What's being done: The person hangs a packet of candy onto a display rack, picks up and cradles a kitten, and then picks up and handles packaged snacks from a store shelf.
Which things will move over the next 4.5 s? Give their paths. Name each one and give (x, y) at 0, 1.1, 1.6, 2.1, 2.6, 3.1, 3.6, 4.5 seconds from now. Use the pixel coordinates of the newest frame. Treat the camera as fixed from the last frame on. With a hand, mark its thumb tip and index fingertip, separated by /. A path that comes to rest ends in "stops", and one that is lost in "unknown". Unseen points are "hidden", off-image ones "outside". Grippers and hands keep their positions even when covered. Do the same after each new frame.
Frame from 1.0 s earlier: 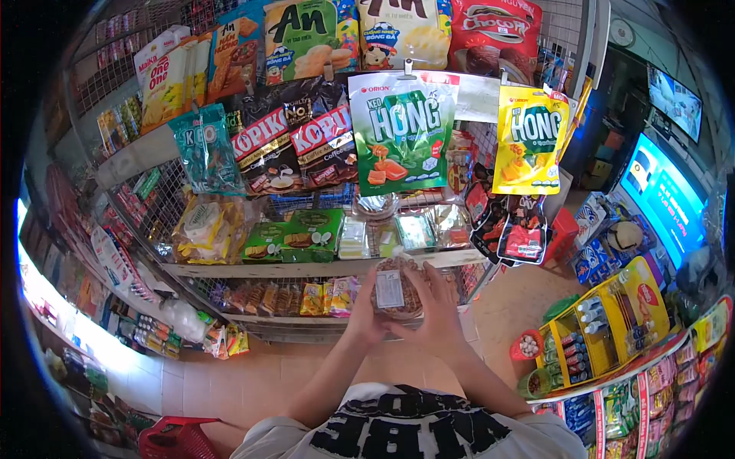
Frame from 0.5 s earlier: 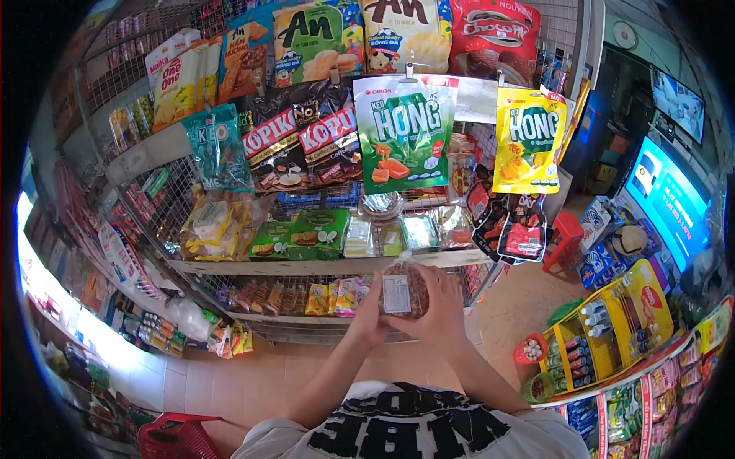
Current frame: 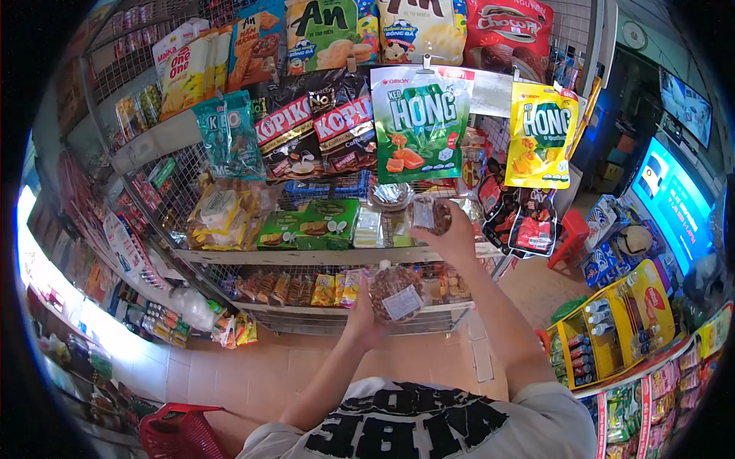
round wrapped brown snack pack with white label: (396, 295) (379, 298) (393, 300) (382, 302) (415, 279) (435, 282) (406, 284) hidden
left hand: (363, 274)/(399, 271) (355, 286)/(373, 280) (369, 287)/(385, 282) (357, 290)/(377, 284) (394, 265)/(415, 260) (405, 262)/(433, 266) (374, 275)/(403, 274) (323, 304)/(345, 298)
right hand: (415, 233)/(442, 204) (417, 202)/(431, 194) (428, 200)/(430, 189) (421, 202)/(425, 186) (408, 301)/(426, 250) (428, 309)/(455, 251) (410, 304)/(414, 254) (416, 197)/(422, 181)

